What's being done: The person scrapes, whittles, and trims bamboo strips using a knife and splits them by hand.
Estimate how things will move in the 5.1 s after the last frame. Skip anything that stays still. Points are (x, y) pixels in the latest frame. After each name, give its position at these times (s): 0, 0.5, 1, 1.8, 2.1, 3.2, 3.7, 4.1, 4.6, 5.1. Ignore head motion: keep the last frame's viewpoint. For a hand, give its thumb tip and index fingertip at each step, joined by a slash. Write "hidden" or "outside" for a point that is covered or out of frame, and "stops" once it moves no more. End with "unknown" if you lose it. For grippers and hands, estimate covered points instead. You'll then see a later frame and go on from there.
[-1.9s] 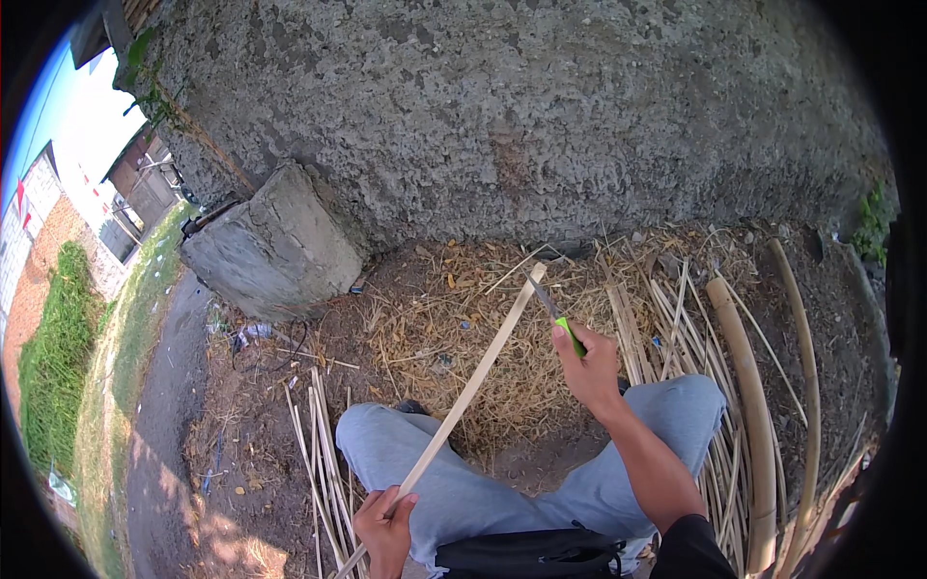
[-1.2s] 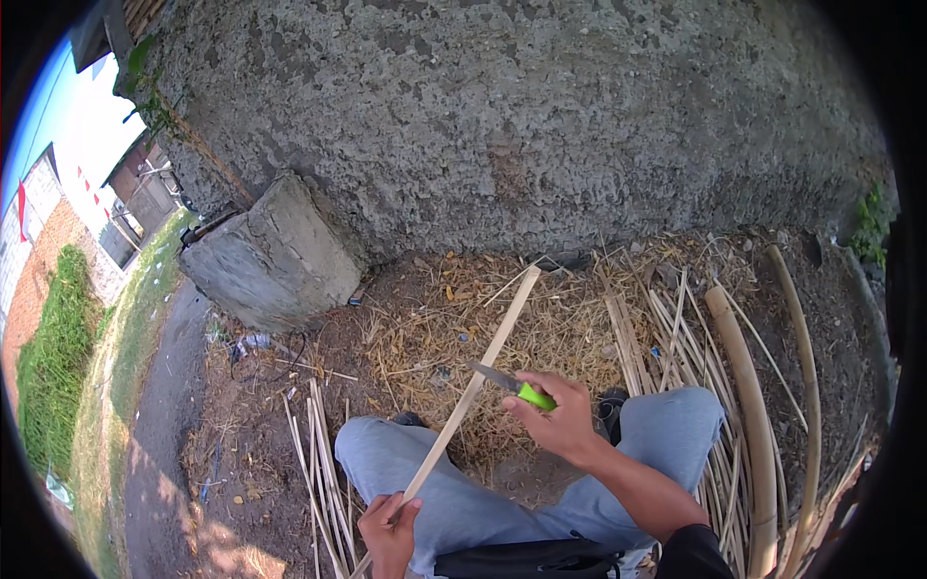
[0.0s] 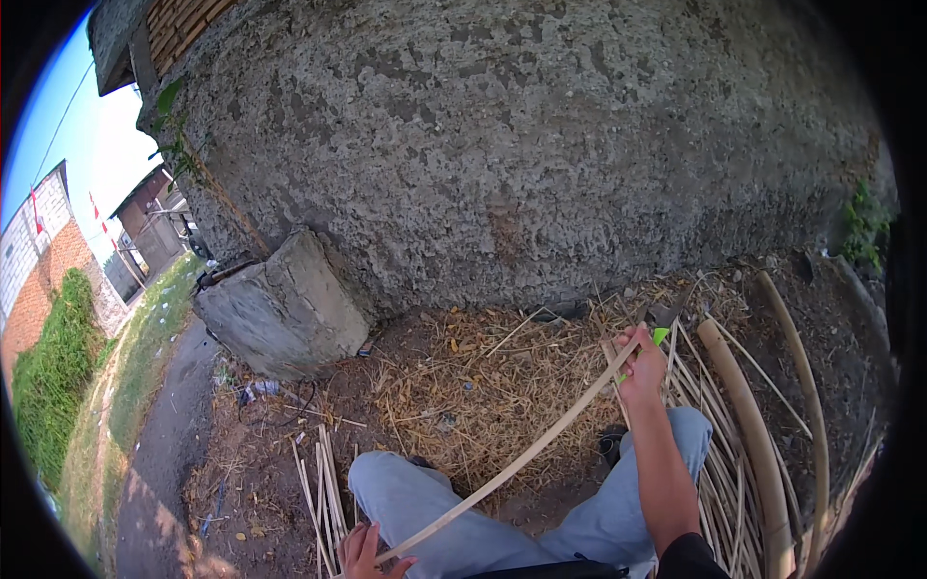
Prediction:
green-handled knife: (659, 330) (673, 334) (771, 402) (702, 526) (677, 542) (687, 533) hidden hidden hidden hidden
thin pale bamboo strip: (510, 470) (317, 406) (239, 487) hidden hidden hidden hidden hidden hidden hidden
left hand: (406, 558)/(375, 527) (319, 564)/(316, 559) outside outside outside outside outside stops
right hand: (643, 325)/(630, 330) (657, 320)/(648, 319) (750, 372)/(752, 363) (692, 524)/(694, 532) (671, 551)/(680, 553) (680, 537)/(688, 535) (655, 550)/(664, 540) (659, 549)/(671, 539) (663, 551)/(675, 541) (670, 545)/(682, 540)

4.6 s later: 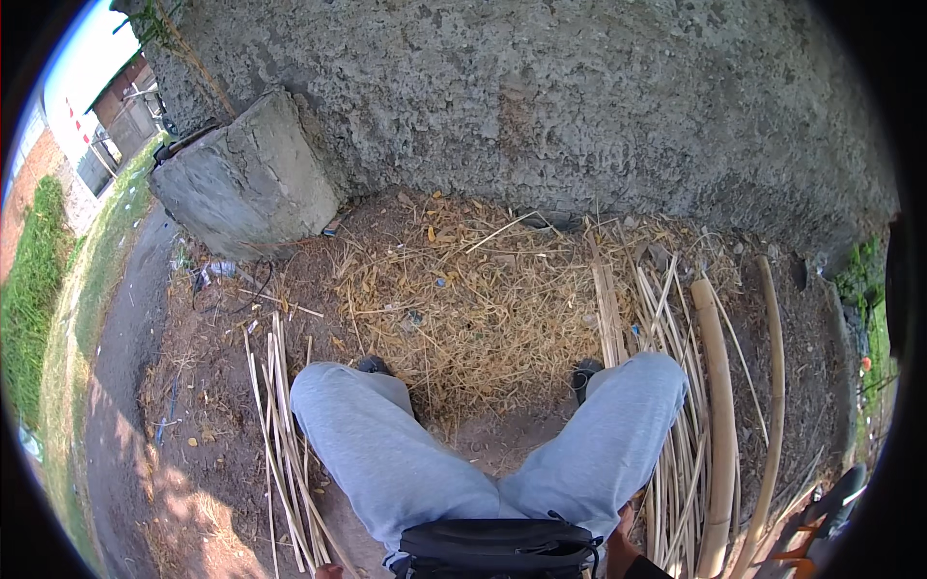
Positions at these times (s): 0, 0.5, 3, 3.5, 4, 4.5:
green-handled knife: hidden hidden (798, 337) (752, 297) (753, 322) (718, 325)
wide tan bamboo strip: hidden hidden (551, 300) (527, 265) (501, 299) (475, 309)
left hand: (342, 558)/(338, 557) (341, 556)/(338, 557) (356, 247)/(357, 262) (333, 262)/(339, 263) (262, 273)/(279, 266) (254, 269)/(267, 265)
right hand: (612, 506)/(625, 499) (620, 502)/(632, 500) (806, 348)/(811, 334) (755, 309)/(759, 296) (750, 338)/(757, 320) (712, 348)/(728, 339)

